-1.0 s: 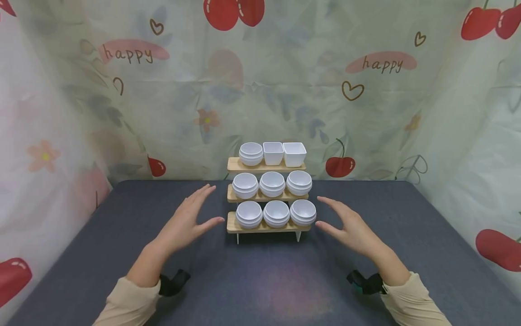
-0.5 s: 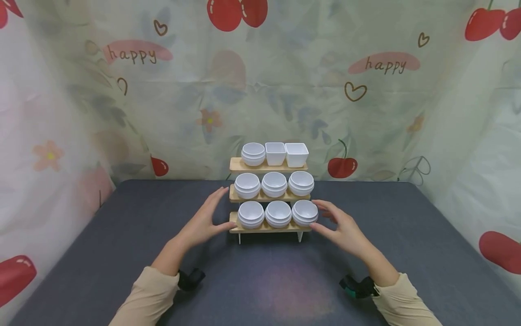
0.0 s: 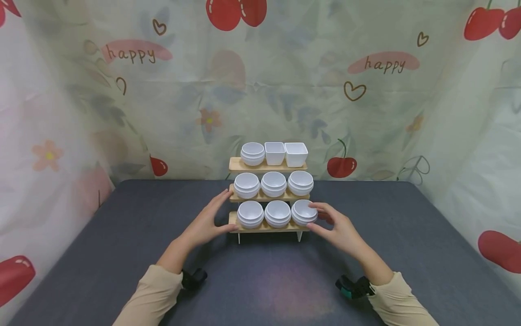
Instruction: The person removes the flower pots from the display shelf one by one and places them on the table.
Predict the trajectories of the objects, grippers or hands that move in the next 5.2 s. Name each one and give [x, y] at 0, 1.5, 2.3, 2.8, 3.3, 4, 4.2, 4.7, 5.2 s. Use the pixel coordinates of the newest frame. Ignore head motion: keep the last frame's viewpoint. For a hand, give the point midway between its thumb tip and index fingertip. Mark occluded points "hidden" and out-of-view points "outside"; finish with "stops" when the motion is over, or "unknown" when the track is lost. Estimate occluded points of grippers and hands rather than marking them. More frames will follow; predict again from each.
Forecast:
round white flower pot: [304, 213] [307, 211] [304, 216] [298, 224] [288, 234] [274, 246] [269, 249] [260, 253] [249, 255]
right hand: [306, 214] [310, 217] [308, 220] [302, 228] [294, 237] [279, 248] [274, 250] [266, 254] [256, 256]

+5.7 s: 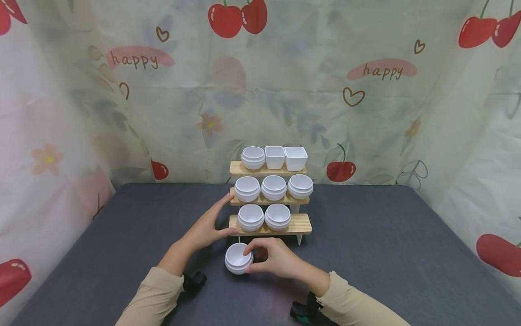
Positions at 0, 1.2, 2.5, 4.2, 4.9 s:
right hand: [245, 259] [238, 258] [265, 235] [283, 217] [285, 216]

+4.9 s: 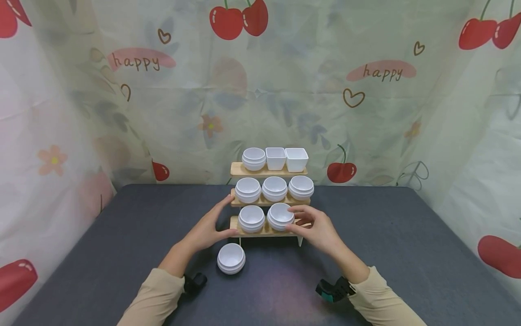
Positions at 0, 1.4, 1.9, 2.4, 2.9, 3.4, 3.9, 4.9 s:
round white flower pot: [281, 216] [281, 227] [281, 233] [279, 239] [275, 246] [270, 250] [268, 252] [263, 256]
right hand: [286, 217] [287, 227] [288, 232] [285, 238] [281, 243] [277, 247] [274, 249] [269, 253]

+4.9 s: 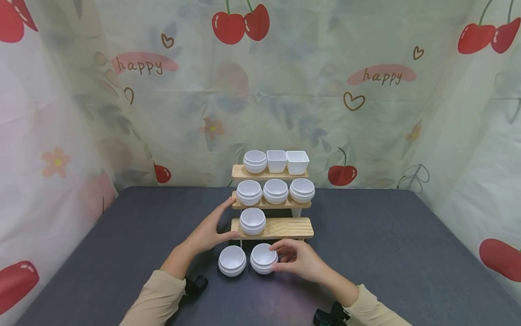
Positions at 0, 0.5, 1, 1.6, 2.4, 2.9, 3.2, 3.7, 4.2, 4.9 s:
right hand: [270, 255] [269, 256] [269, 257] [269, 257] [273, 246] [271, 226] [267, 220] [260, 219] stops

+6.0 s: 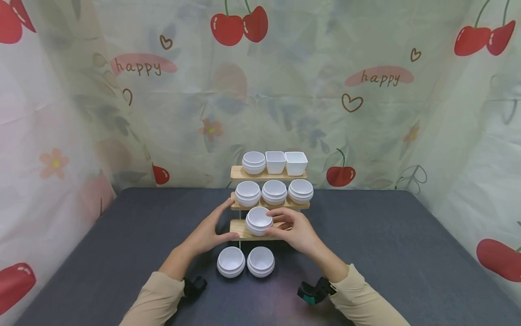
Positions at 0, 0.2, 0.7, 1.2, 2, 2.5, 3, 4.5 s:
round white flower pot: [259, 221] [262, 222] [269, 224] [274, 225] [282, 230] [286, 236] [289, 245] [289, 258]
right hand: [266, 220] [269, 221] [276, 223] [281, 225] [288, 229] [292, 235] [296, 243] [296, 255]

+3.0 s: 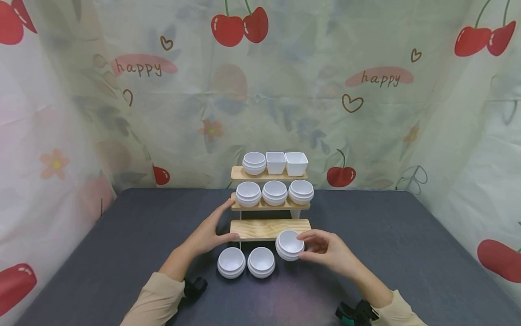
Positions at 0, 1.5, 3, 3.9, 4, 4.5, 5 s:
round white flower pot: [290, 245] [290, 258] stops
right hand: [297, 244] [297, 255] [295, 260] [299, 253] [300, 249] [306, 227] [313, 201]

